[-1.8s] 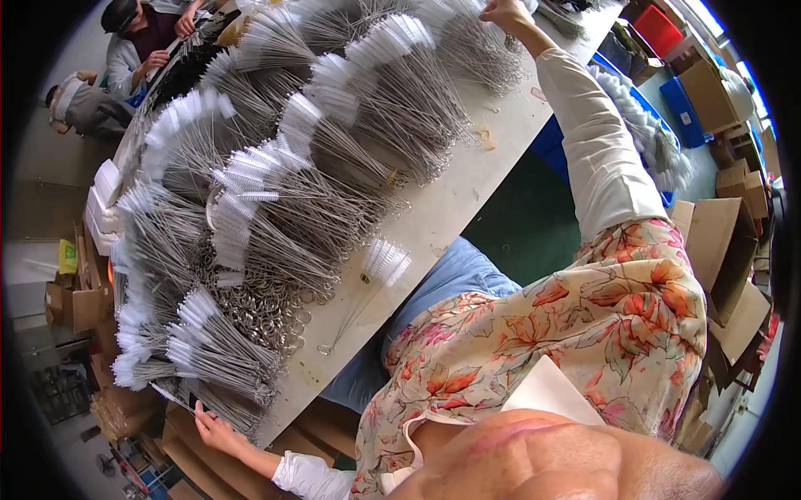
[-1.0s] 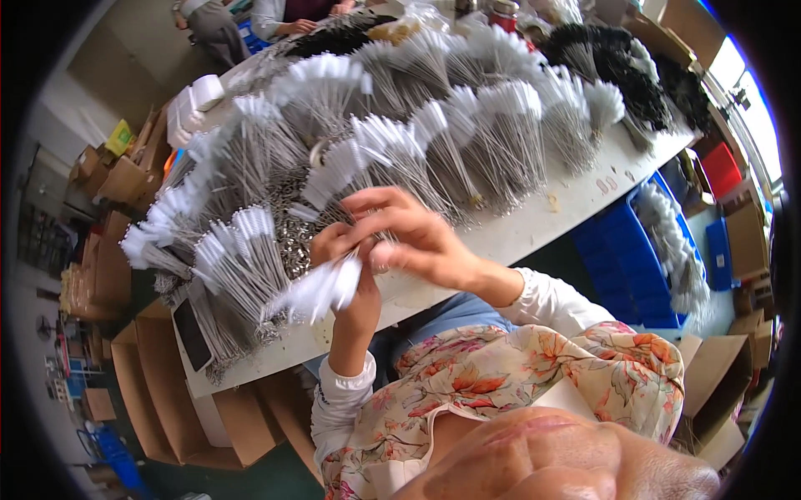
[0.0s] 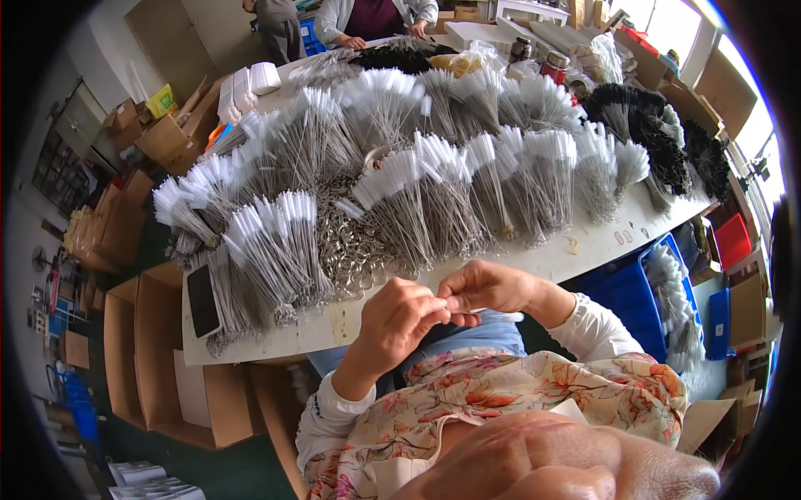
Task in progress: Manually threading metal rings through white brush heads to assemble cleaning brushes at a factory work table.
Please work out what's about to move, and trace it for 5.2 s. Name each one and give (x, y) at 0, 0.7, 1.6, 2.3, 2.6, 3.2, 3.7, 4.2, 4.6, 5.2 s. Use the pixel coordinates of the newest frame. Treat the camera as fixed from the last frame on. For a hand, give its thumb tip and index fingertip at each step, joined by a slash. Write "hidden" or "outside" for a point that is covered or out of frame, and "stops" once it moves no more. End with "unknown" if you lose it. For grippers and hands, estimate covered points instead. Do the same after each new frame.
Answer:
white brush bunch on metal ring: (441, 292) (441, 292) (430, 294) (403, 297) (401, 299) (397, 297) (387, 305) (373, 274) (368, 314) (303, 343)
bunch of white wire brushes: (453, 312) (527, 278) (473, 290) (480, 286) (481, 288) (436, 297) (378, 286) hidden hidden hidden
left hand: (448, 312)/(441, 300) (359, 318)/(343, 311) (385, 309)/(380, 319) (389, 298)/(398, 285) (389, 303)/(398, 289) (374, 289)/(364, 258) (357, 274)/(356, 246) (359, 256)/(362, 251) (344, 272)/(354, 264) (265, 314)/(277, 307)
right hand: (446, 304)/(444, 316) (519, 276)/(524, 275) (407, 322)/(409, 318) (420, 308)/(417, 303) (421, 310)/(418, 305) (410, 279)/(404, 286) (381, 276)/(379, 277) (391, 265)/(383, 265) (380, 274)/(374, 273) (312, 326)/(305, 318)

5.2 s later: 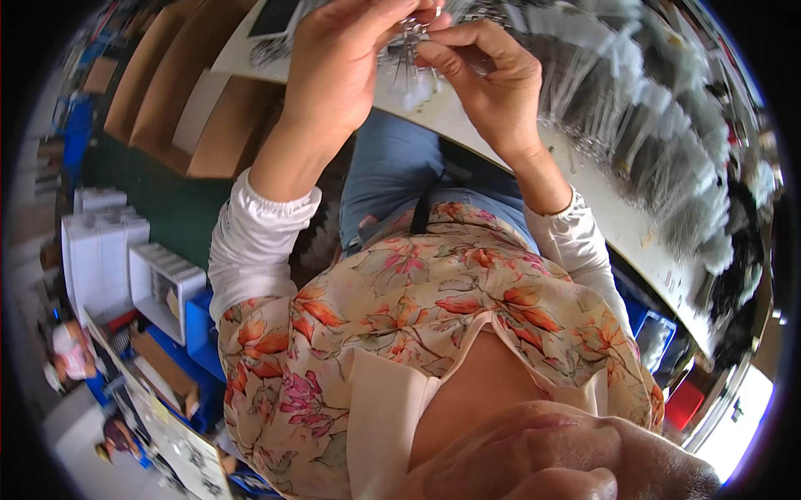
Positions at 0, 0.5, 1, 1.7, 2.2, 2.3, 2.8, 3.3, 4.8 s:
white brush bunch on metal ring: (412, 56) (321, 160) (337, 167) hidden hidden hidden hidden hidden hidden
left hand: outside (312, 130)/(313, 137) (359, 197)/(355, 192) outside outside outside outside outside outside
right hand: (427, 56)/(428, 41) (442, 133)/(441, 128) (436, 138)/(437, 134) (591, 81)/(592, 74) (639, 104)/(639, 101) (636, 88)/(637, 85) (635, 38)/(635, 46) (627, 26)/(630, 33) (642, 35)/(648, 38)

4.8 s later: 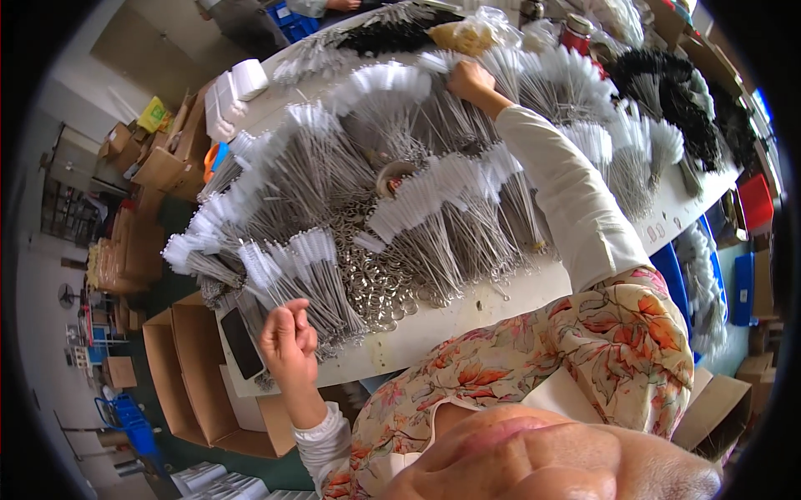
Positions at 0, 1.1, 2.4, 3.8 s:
white brush bunch with looped wire stems: (441, 65) (394, 161) (428, 364) (472, 286)
white wire brush: (269, 290) (281, 251) hidden hidden
left hand: (280, 311)/(299, 308) (349, 271)/(345, 250) (432, 360)/(421, 352) (377, 266)/(379, 258)
right hand: (451, 82)/(457, 74) (389, 168)/(370, 183) (428, 352)/(435, 357) (421, 283)/(419, 275)

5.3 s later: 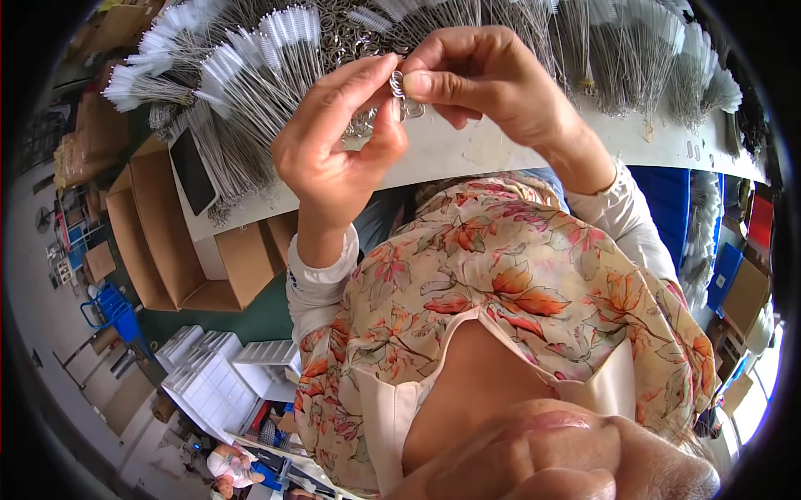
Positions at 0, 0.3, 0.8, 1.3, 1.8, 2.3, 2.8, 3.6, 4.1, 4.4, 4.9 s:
white brush bunch with looped wire stems: (403, 90) (406, 107) (404, 119) (402, 115) (511, 133) (488, 138) stops
metal ring: (396, 85) (397, 100) (395, 107) (393, 106) (422, 143) (408, 157) stops
bunch of white wire brushes: hidden hidden hidden hidden hidden hidden hidden outside (663, 24) (687, 42) outside
white wire brush: hidden hidden hidden hidden hidden hidden (141, 129) (170, 121) (144, 119) (156, 109) outside
left hand: (389, 96)/(380, 61) (392, 111)/(385, 74) (383, 119)/(378, 84) (381, 116)/(380, 82) (372, 102)/(370, 89) (268, 73)/(261, 79) (175, 124)/(170, 129) (191, 138)/(191, 140) (163, 133)/(163, 122) (182, 126)/(192, 112) (426, 48)/(422, 14)
right hand: (409, 81)/(406, 87) (413, 105)/(410, 106) (412, 103)/(404, 107) (413, 104)/(401, 98) (452, 145)/(434, 142) (475, 17)/(479, 8) (468, 2)/outside (607, 8)/(613, 8) (704, 51)/(702, 49) (692, 61)/(693, 61) outside

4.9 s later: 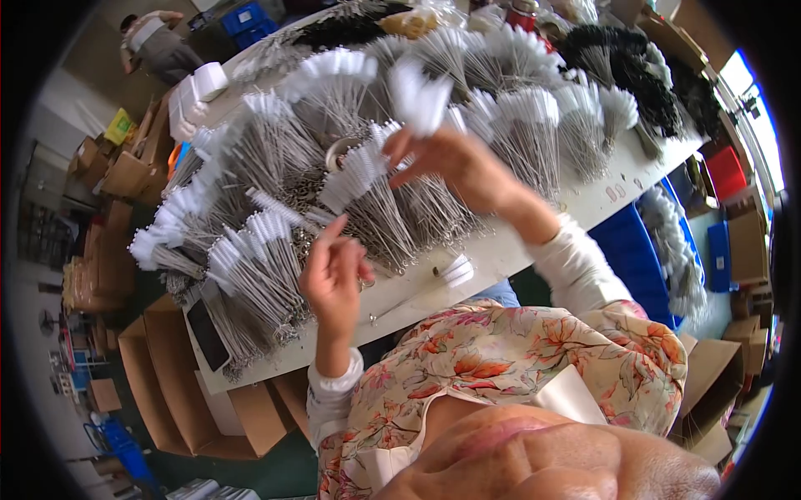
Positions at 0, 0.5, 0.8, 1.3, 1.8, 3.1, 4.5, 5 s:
white brush bunch with looped wire stems: (432, 285) (432, 285) (432, 285) (432, 285) (432, 285) (357, 312) (333, 273) (334, 288)
metal ring: (373, 319) (373, 319) (373, 319) (373, 319) (373, 319) (352, 313) (309, 262) (304, 271)
bunch of white wire brushes: (419, 110) (380, 300) (364, 234) (405, 303) (520, 253) (372, 312) hidden hidden
left hand: (351, 243)/(344, 218) (380, 245)/(370, 231) (358, 275)/(265, 215) (412, 316)/(394, 304) (355, 321)/(343, 318) (342, 319)/(347, 308) (288, 258)/(300, 253) (286, 278)/(295, 260)
right hand: (426, 147)/(392, 150) (358, 199)/(338, 211) (372, 226)/(368, 234) (405, 306)/(405, 313) (478, 259)/(470, 258) (373, 311)/(372, 313) (332, 267)/(330, 271) (320, 271)/(316, 270)

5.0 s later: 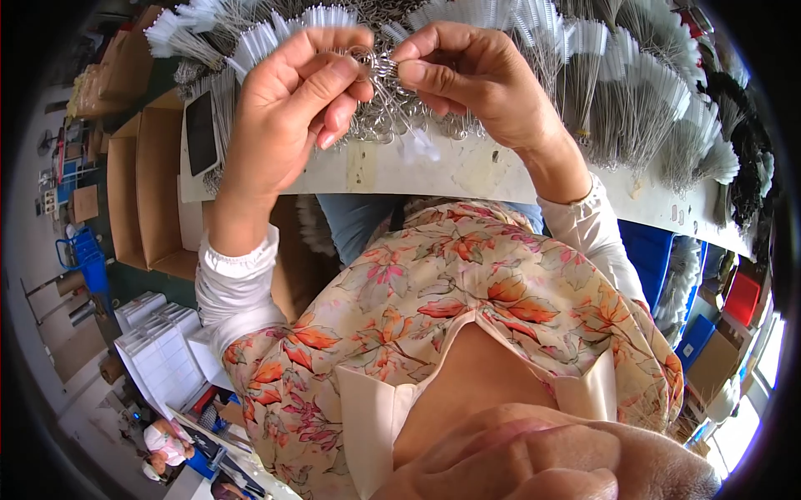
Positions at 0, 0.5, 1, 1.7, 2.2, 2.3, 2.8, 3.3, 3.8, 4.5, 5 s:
white brush bunch with looped wire stems: (400, 106) (326, 142) (294, 249) (325, 246) hidden hidden hidden hidden hidden hidden hidden
left hand: (351, 60)/(374, 46) (231, 108)/(262, 97) (329, 215)/(326, 214) (322, 230)/(321, 225) (218, 28)/(228, 22) outside outside outside unknown
right hand: (404, 71)/(395, 72) (329, 134)/(324, 123) (361, 195)/(363, 201) (225, 257)/(238, 240) (730, 98)/(658, 47) (699, 53)/(626, 20) outside outside unknown

